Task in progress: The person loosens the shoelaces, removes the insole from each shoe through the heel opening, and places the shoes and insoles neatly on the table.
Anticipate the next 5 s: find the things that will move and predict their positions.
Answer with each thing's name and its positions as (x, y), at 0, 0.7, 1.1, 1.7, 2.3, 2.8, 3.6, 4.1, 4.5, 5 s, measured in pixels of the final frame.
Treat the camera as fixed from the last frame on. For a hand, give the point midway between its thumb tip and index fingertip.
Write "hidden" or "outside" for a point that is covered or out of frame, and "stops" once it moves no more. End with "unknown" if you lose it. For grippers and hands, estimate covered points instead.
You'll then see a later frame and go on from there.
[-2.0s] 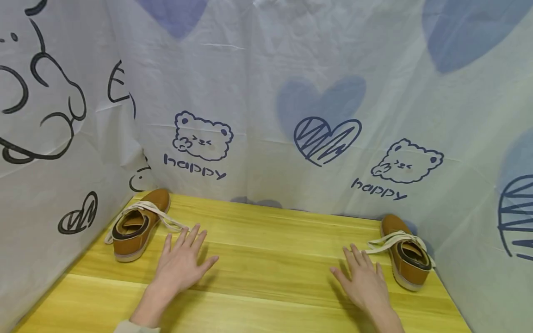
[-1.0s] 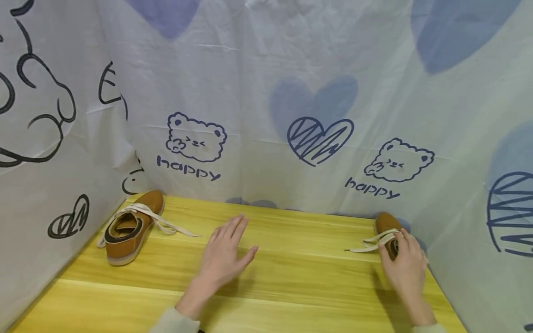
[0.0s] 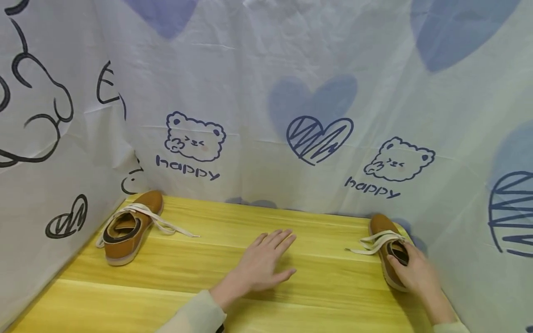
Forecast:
brown shoe with white laces: (391, 251) (359, 254) (343, 260) (330, 261) (303, 264) (273, 272) (256, 283) stops
left hand: (293, 247) (319, 240) (327, 236) (315, 247) (283, 251) (252, 262) (244, 270) stops
right hand: (388, 243) (357, 252) (344, 256) (333, 259) (306, 259) (281, 266) (267, 272) (267, 249) (262, 254) (263, 257)

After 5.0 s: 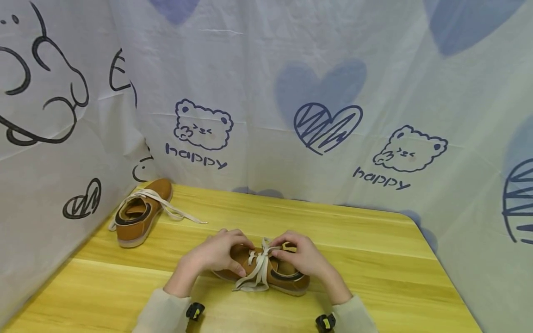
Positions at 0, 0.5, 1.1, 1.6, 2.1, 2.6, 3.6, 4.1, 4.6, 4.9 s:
right hand: (269, 244) (271, 243) (272, 239) (273, 238) (273, 236) (274, 234) (277, 231) (279, 229) (282, 227) (283, 226)

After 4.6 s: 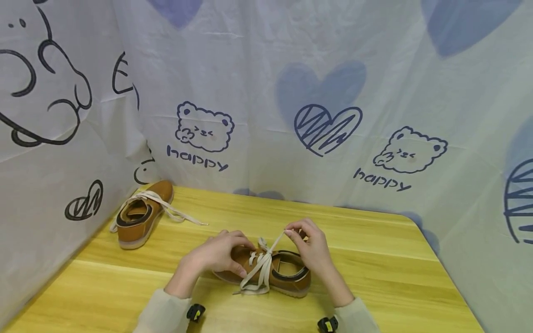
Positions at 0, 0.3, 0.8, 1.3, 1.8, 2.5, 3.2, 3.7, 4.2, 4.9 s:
right hand: (282, 228) (284, 227) (286, 226) (289, 224) (292, 222) (296, 220) (300, 219) (304, 217) (309, 215) (318, 211)

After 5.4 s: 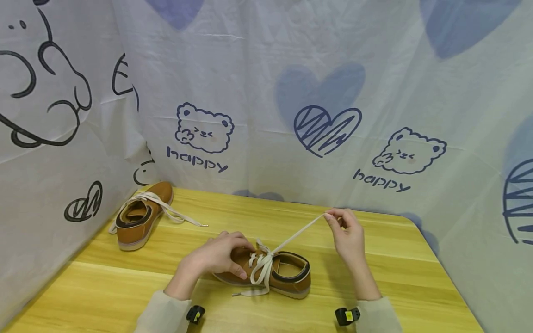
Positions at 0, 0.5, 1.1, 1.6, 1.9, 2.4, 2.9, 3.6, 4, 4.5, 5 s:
right hand: (322, 212) (326, 210) (332, 209) (337, 208) (340, 208) (347, 207) (353, 207) (361, 207) (364, 208) (369, 207) (375, 207)

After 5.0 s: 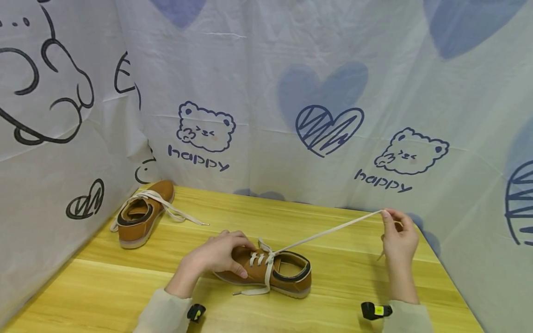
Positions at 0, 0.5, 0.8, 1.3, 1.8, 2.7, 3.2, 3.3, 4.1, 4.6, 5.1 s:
right hand: (376, 208) (380, 208) (385, 208) (391, 209) (405, 211) (350, 209) (309, 224) (303, 229) (284, 233) (268, 248) (266, 250)

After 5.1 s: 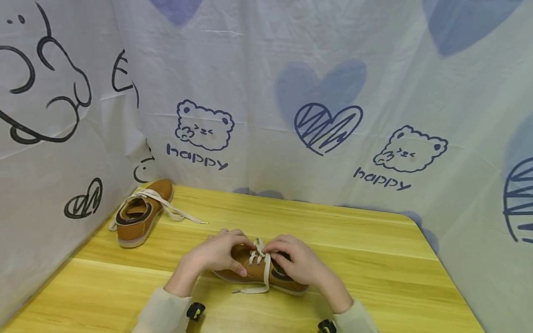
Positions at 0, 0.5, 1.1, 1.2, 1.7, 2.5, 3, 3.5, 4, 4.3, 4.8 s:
right hand: (265, 249) (269, 240) (255, 257) (258, 253) (268, 246) (265, 249) (267, 247) (268, 245) (266, 249) (268, 245) (270, 241)

